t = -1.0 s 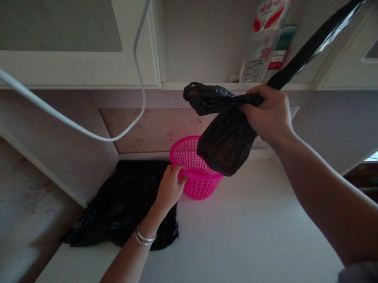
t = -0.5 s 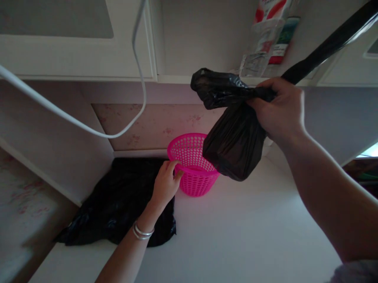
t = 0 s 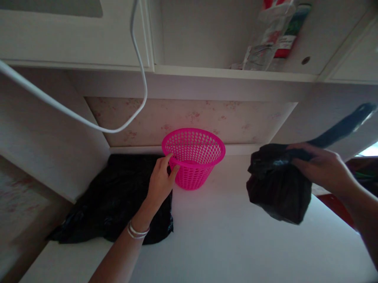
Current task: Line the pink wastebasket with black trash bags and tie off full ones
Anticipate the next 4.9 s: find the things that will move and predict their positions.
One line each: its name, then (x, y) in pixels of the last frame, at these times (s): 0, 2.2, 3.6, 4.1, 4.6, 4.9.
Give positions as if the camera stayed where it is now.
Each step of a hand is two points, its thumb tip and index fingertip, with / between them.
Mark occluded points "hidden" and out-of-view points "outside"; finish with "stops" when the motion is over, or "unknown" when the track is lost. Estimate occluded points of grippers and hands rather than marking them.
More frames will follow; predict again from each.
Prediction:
pink plastic wastebasket: (193, 159) (212, 196) stops
tied full black trash bag: (280, 185) (269, 197) stops
empty black trash bag: (118, 198) (134, 229) (167, 140) (177, 150) (179, 161) (188, 184)
left hand: (175, 166)/(173, 155) (95, 231)/(92, 228) (181, 167)/(185, 163) (176, 177)/(183, 178) unknown
right hand: (290, 157)/(288, 152) (195, 218)/(193, 216) (225, 223)/(215, 197) (228, 127)/(231, 118) (231, 144)/(221, 140) (226, 155)/(216, 153)

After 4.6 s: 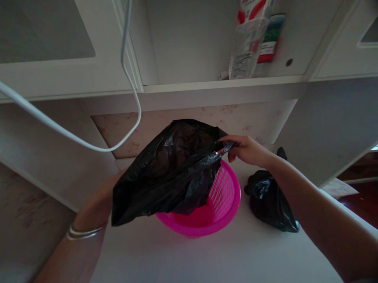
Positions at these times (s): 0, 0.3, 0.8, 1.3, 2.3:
empty black trash bag: (171, 171) (183, 193) (172, 182) (175, 185) (196, 190)
right hand: (226, 150)/(216, 146) (223, 160)/(214, 159) (208, 179)/(210, 177) (221, 153)/(222, 158) (249, 199)/(240, 167)

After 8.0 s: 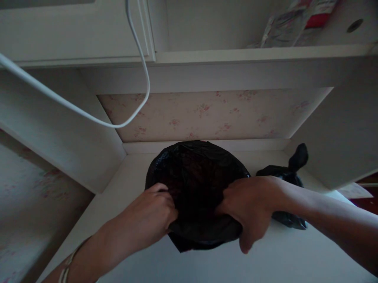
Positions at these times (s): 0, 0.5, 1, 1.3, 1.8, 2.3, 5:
pink plastic wastebasket: (198, 197) (201, 199) (195, 190) (193, 184) (197, 185) (201, 181) (202, 188)
empty black trash bag: (197, 193) (199, 190) (193, 186) (192, 180) (197, 181) (202, 177) (202, 183)
right hand: (250, 256)/(227, 226) (248, 274)/(213, 236) unknown

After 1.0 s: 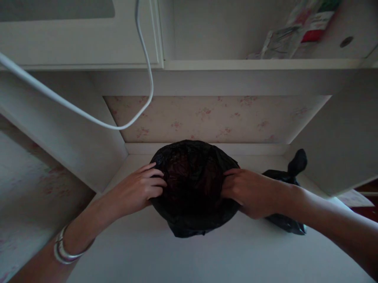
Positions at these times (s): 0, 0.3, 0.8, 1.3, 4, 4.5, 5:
pink plastic wastebasket: (195, 191) (193, 185) (197, 186) (201, 183) (203, 189) (205, 188) (208, 184)
empty black trash bag: (194, 187) (193, 181) (197, 183) (202, 179) (202, 185) (205, 184) (208, 181)
left hand: (155, 192)/(159, 200) (154, 185)/(165, 183) (161, 197)/(162, 192) (178, 200)/(180, 197) (177, 201)/(175, 194) (186, 215)/(179, 193) (183, 210)/(177, 193)

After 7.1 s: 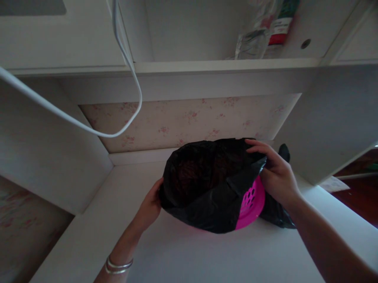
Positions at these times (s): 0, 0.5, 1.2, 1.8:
empty black trash bag: (210, 185) (197, 179) (195, 181) (197, 177)
left hand: (172, 195)/(169, 176) (159, 186)/(164, 176) (151, 180)/(158, 172) (142, 169)/(156, 163)
right hand: (247, 159)/(247, 153) (225, 149)/(217, 141) (195, 140)/(183, 120) (228, 243)/(229, 223)

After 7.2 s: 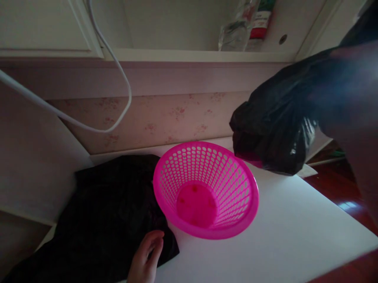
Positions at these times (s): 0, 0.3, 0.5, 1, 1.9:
tied full black trash bag: hidden hidden (203, 170) (201, 195) (196, 195)
left hand: (160, 238)/(162, 235) (143, 243)/(145, 237) (134, 236)/(136, 231) (197, 192)/(203, 178) (188, 189)/(188, 183)

